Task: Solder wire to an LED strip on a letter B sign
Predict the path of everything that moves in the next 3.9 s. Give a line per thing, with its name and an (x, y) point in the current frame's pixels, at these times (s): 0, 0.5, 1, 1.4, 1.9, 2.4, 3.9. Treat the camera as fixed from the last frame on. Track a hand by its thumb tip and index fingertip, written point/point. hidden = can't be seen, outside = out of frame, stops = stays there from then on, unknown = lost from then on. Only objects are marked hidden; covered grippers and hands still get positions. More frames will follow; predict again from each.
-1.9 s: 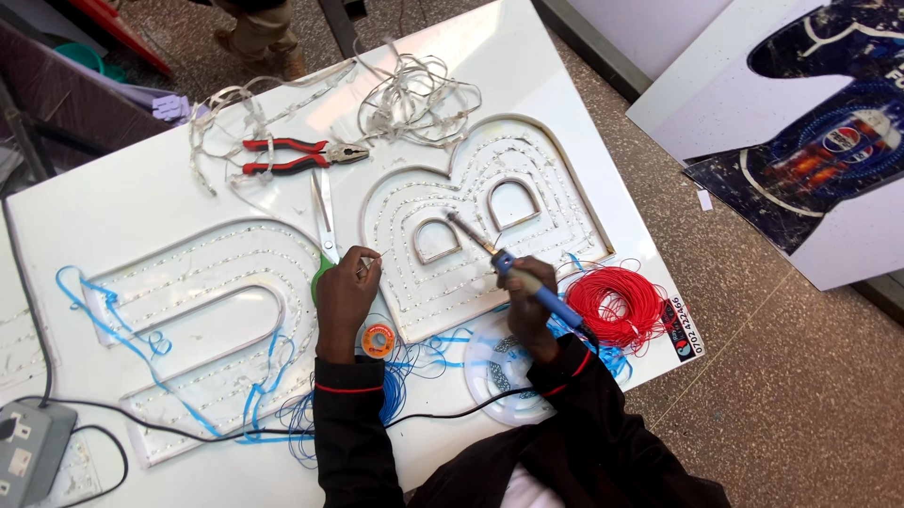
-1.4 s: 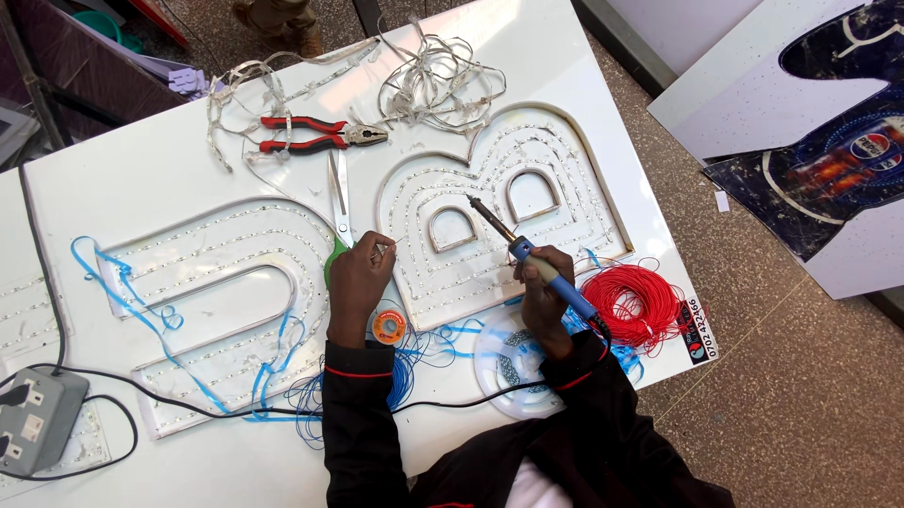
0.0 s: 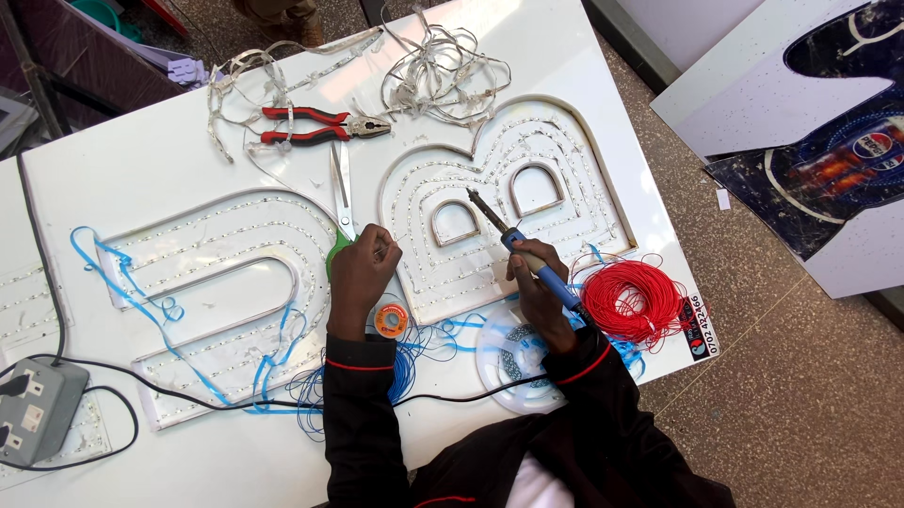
blue-handled soldering iron: (521, 247) (485, 275) (489, 275) (527, 261) (540, 291) (522, 333) (519, 342)
right hand: (519, 254)/(517, 249) (475, 299)/(466, 293) (473, 300)/(461, 298) (532, 282)/(515, 272) (557, 300)/(531, 281) (531, 323)/(510, 324) (512, 342)/(500, 332)

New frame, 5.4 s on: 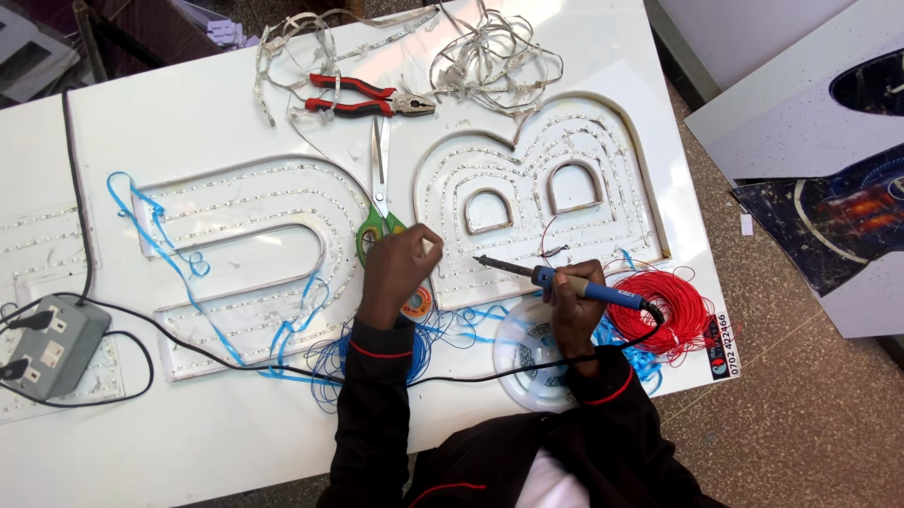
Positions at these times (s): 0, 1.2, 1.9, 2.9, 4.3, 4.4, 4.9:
right hand: (559, 272)/(559, 275) (539, 274)/(542, 274) stops

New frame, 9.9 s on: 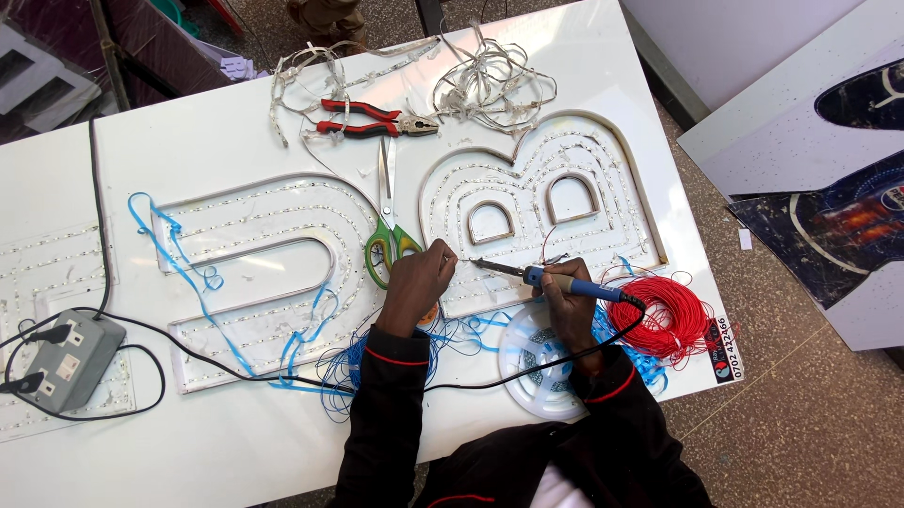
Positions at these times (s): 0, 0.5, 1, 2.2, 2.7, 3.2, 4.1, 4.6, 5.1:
short thin piece of solder wire: (463, 260) (463, 262) (463, 261) (462, 261) (464, 260) (468, 264) (472, 277) stops
left hand: (451, 259)/(446, 261) (451, 262)/(446, 262) (452, 261)/(447, 262) (452, 259)/(446, 262) (452, 259)/(447, 261) (459, 265)/(452, 267) (465, 273)/(458, 273) stops
right hand: (545, 273)/(544, 272) (545, 274)/(545, 273) (545, 274)/(547, 273) (546, 272)/(547, 271) (551, 268)/(550, 268) (563, 272)/(563, 275) stops

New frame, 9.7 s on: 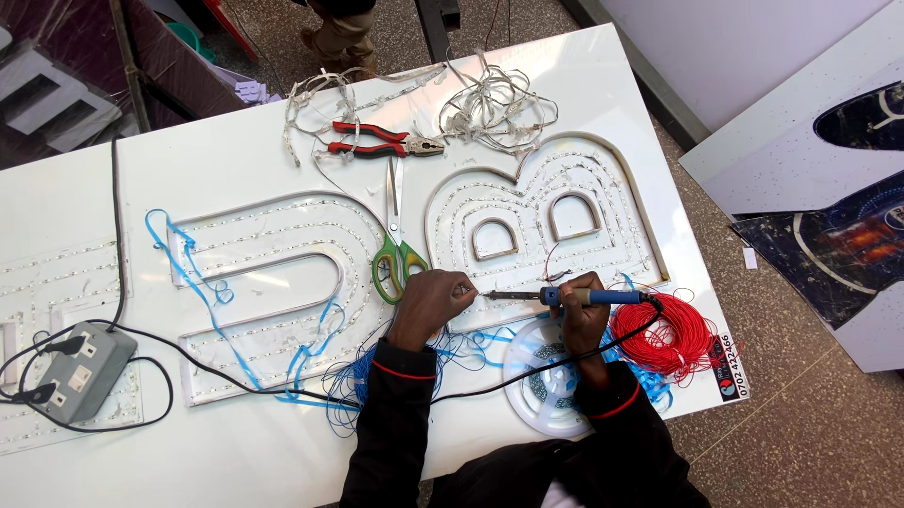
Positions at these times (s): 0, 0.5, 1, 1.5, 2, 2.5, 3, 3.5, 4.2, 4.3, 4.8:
blue-handled soldering iron: (561, 296) (561, 296) (564, 295) (595, 292) (695, 328) (671, 334) (628, 328) (608, 329) (602, 329) stops
left hand: (475, 291)/(468, 292) (474, 292)/(469, 292) (473, 290)/(467, 289) (470, 279)/(466, 277) (462, 301)/(462, 297) (542, 392)/(543, 382) (459, 362)/(459, 345) (441, 408)/(439, 400) (451, 379)/(449, 379) stops
right hand: (566, 284)/(564, 292) (565, 285)/(564, 291) (568, 284)/(565, 292) (609, 285)/(603, 284) (711, 355)/(704, 334) (695, 362)/(684, 340) (653, 353)/(638, 332) (627, 348)/(614, 335) (626, 349)/(609, 333) stops

